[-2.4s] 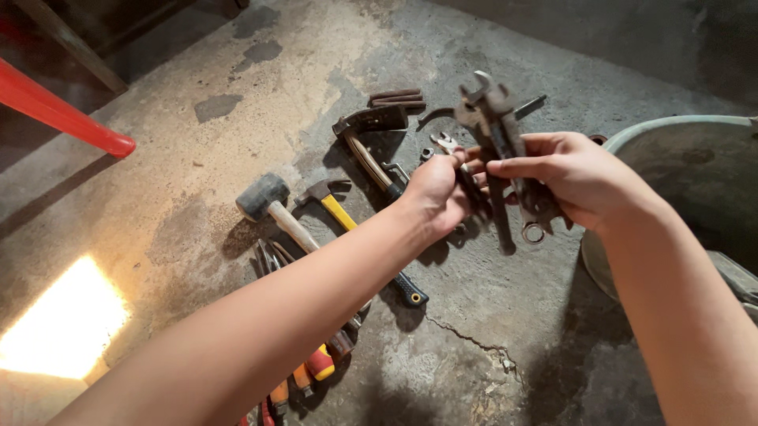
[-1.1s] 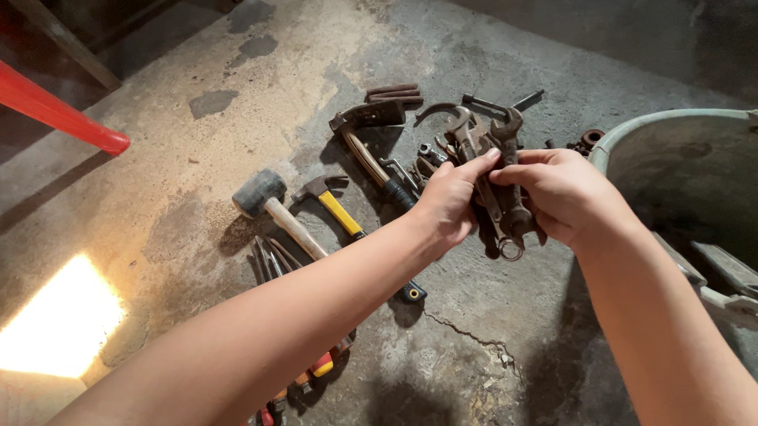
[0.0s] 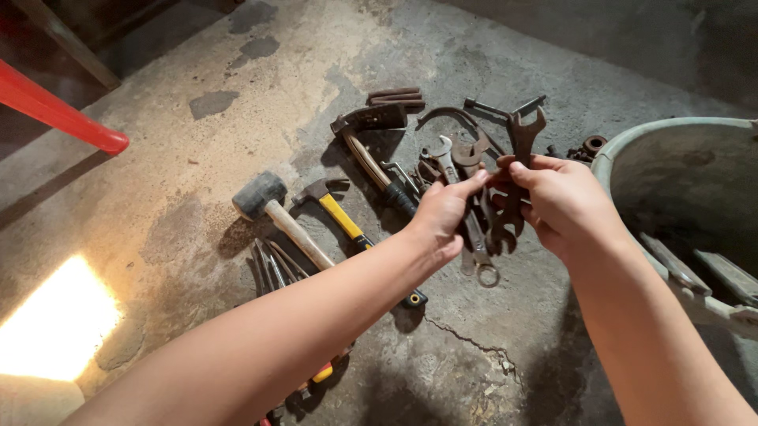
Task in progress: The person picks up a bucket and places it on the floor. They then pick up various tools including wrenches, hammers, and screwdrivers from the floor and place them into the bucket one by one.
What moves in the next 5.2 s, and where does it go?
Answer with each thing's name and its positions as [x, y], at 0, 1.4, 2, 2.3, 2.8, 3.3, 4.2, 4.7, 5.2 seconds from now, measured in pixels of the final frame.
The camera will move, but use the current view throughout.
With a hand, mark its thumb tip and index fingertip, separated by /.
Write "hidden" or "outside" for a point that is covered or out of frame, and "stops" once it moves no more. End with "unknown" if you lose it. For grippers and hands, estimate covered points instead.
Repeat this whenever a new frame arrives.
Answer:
bunch of metal wrenches: [488, 195] [409, 219] [406, 218] [412, 220] [418, 217] [415, 219] [393, 233] [392, 232] [415, 211]
silver ratchet wrench: hidden [448, 165] [467, 161] [442, 158] [417, 183] [416, 193] hidden hidden hidden
flat rusty metal bar: hidden [432, 176] [432, 176] [432, 176] [432, 176] [432, 176] [449, 183] [460, 177] [443, 177]
left hand: [484, 168]/[494, 170] [403, 184]/[412, 189] [399, 182]/[412, 188] [407, 172]/[415, 185] [419, 174]/[419, 182] [396, 160]/[425, 186] [388, 184]/[396, 205] [384, 184]/[398, 204] [389, 160]/[426, 183]
right hand: [514, 162]/[501, 162] [469, 175]/[470, 168] [475, 177]/[490, 168] [452, 178]/[454, 180] [429, 202]/[438, 201] [433, 201]/[439, 199] [470, 204]/[483, 194] [481, 194]/[494, 187] [458, 168]/[467, 177]

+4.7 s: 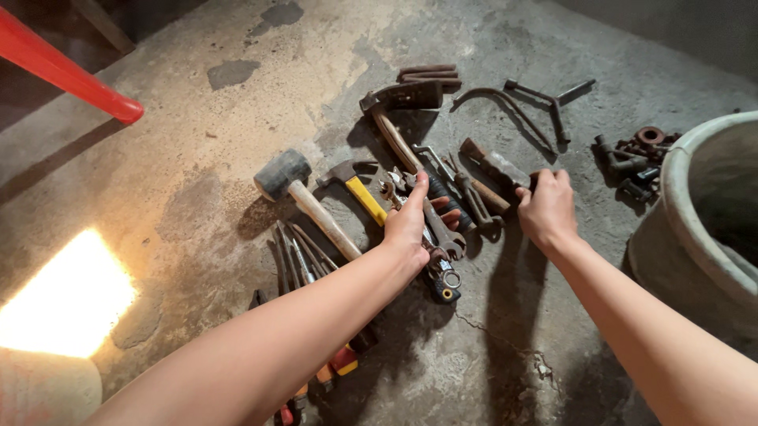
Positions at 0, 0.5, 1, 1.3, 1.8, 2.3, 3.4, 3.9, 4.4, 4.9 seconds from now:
bunch of metal wrenches: [426, 225] [453, 205] [496, 184] [536, 171] [694, 123] outside [715, 245] outside outside outside
left hand: [421, 173]/[433, 195] [429, 147]/[467, 174] [482, 115]/[524, 132] [505, 101]/[556, 113] [675, 63]/[703, 70] outside [697, 216]/[707, 227] [731, 217]/[745, 224] [738, 222]/[737, 229] outside/[722, 210]
right hand: [522, 188]/[536, 180] [506, 159]/[511, 169] [498, 156]/[509, 164] [529, 172]/[547, 155] [696, 127]/[676, 147] outside [757, 221]/[744, 242] outside outside outside

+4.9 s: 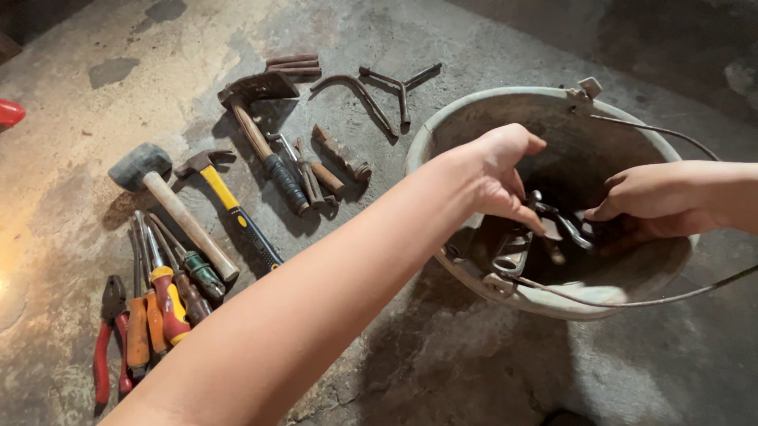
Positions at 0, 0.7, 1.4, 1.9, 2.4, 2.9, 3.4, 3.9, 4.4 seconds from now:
flat rusty metal bar: [341, 155] [341, 155] [341, 155] [341, 155] [341, 155] [347, 150] [355, 161] [362, 142] [373, 85]
long gray pointed tool: [308, 178] [308, 178] [308, 178] [308, 178] [308, 178] [301, 170] [297, 164] [301, 147] [325, 138]
left hand: [543, 140]/[513, 181] [507, 136]/[507, 182] [373, 109]/[396, 137] [291, 117]/[317, 128] [284, 184]/[298, 186] [312, 187]/[304, 188] [320, 182]/[308, 188] [321, 159]/[307, 173] [324, 163]/[313, 161]
right hand: [582, 211]/[582, 225] [613, 189]/[575, 192] [588, 132]/[554, 131] [511, 60]/[504, 67] [352, 148]/[362, 137] [347, 159]/[376, 149] [355, 166]/[373, 174] [362, 129]/[360, 140] [372, 67]/[368, 94]

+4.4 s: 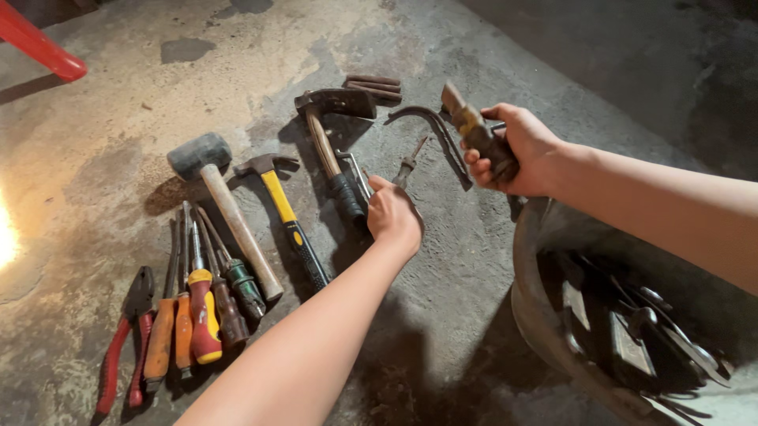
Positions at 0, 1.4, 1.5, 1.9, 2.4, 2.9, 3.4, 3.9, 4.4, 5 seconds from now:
flat rusty metal bar: [478, 133] [630, 285] [622, 284] [580, 269] [570, 273] hidden hidden hidden [574, 260] [635, 208]
short wooden-handled awl: hidden [569, 220] [567, 223] [563, 235] [544, 232] [549, 233] [629, 235] [579, 252] [585, 235] [741, 194]
long gray pointed tool: [405, 172] [517, 189] [516, 192] [512, 201] [495, 201] [504, 201] [532, 193] [478, 190] [481, 200] [535, 193]
left hand: [394, 196]/[382, 190] [583, 241]/[557, 269] [583, 246]/[555, 271] [579, 260]/[543, 273] [552, 253]/[539, 274] [559, 255]/[543, 273] [566, 243]/[545, 237] [511, 218]/[491, 227] [520, 228]/[497, 238] [581, 247]/[557, 256]
right hand: [483, 114]/[471, 141] [642, 259]/[627, 280] [628, 257]/[613, 277] [571, 238]/[575, 265] [564, 257]/[559, 279] [573, 275]/[563, 272] [618, 208]/[599, 221] [550, 313]/[570, 271] [558, 287]/[565, 256] [697, 155]/[690, 172]

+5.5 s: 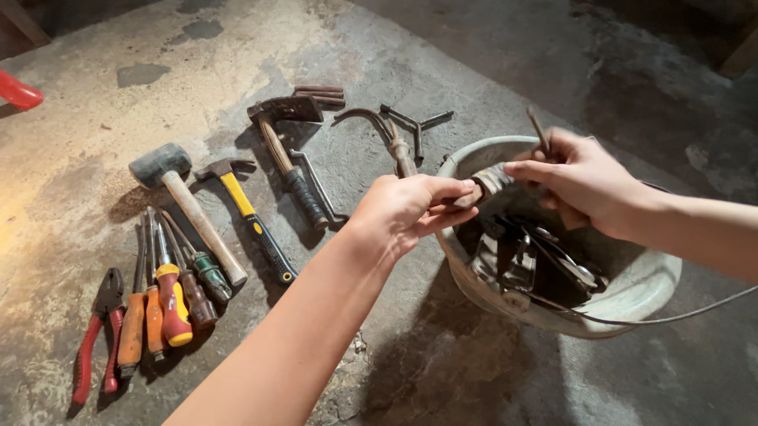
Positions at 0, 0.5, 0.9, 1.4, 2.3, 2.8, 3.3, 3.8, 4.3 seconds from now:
flat rusty metal bar: [488, 183] [469, 194] [473, 204] [474, 216] hidden hidden hidden hidden [468, 192]
short wooden-handled awl: [557, 166] [509, 190] [525, 166] [498, 193] [473, 180] [472, 202] hidden hidden hidden
long gray pointed tool: [402, 155] [400, 162] [400, 131] [395, 140] [414, 155] [430, 156] [483, 146] [471, 209] hidden
left hand: [466, 185]/[463, 190] [462, 177]/[470, 182] [433, 146]/[444, 163] [427, 150]/[429, 171] [445, 166]/[439, 187] [424, 156]/[441, 199] [471, 170]/[469, 185] [424, 159]/[434, 172] [395, 178]/[399, 180]
right hand: [512, 167]/[521, 169] [490, 208]/[479, 184] [494, 188]/[488, 170] [487, 213]/[483, 197] [482, 153]/[470, 154] [480, 190]/[470, 183] [489, 99]/[479, 110] [461, 197]/[460, 203] [520, 156]/[502, 144]

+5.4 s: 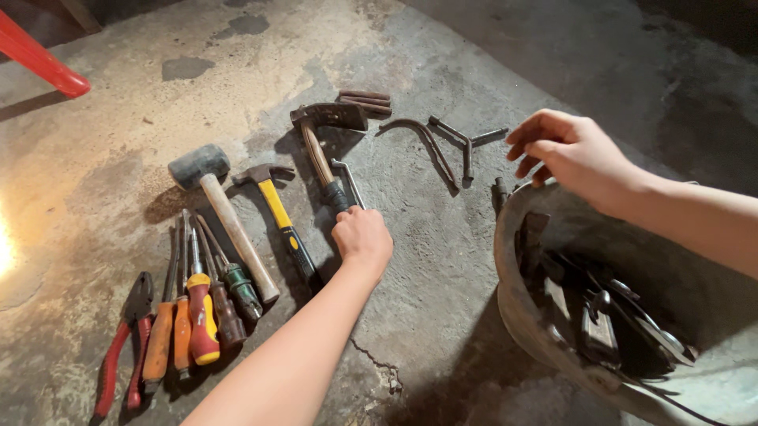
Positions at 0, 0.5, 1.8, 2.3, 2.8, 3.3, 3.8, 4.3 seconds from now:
bent silver rod wrench: [353, 189] [378, 170] [609, 265] [570, 265] [576, 282] [568, 282] stops
left hand: [377, 229]/[365, 227] [383, 200]/[380, 211] [613, 340]/[601, 337] [607, 319]/[594, 319] [614, 319]/[584, 305] [459, 203]/[462, 210] [446, 199]/[440, 203] [457, 170]/[440, 173]
right hand: [530, 148]/[511, 144] [541, 152]/[522, 148] [651, 212]/[640, 224] [625, 266]/[591, 257] [621, 253]/[600, 247] [603, 158]/[586, 172] [530, 125]/[521, 128] [517, 141]/[513, 145]

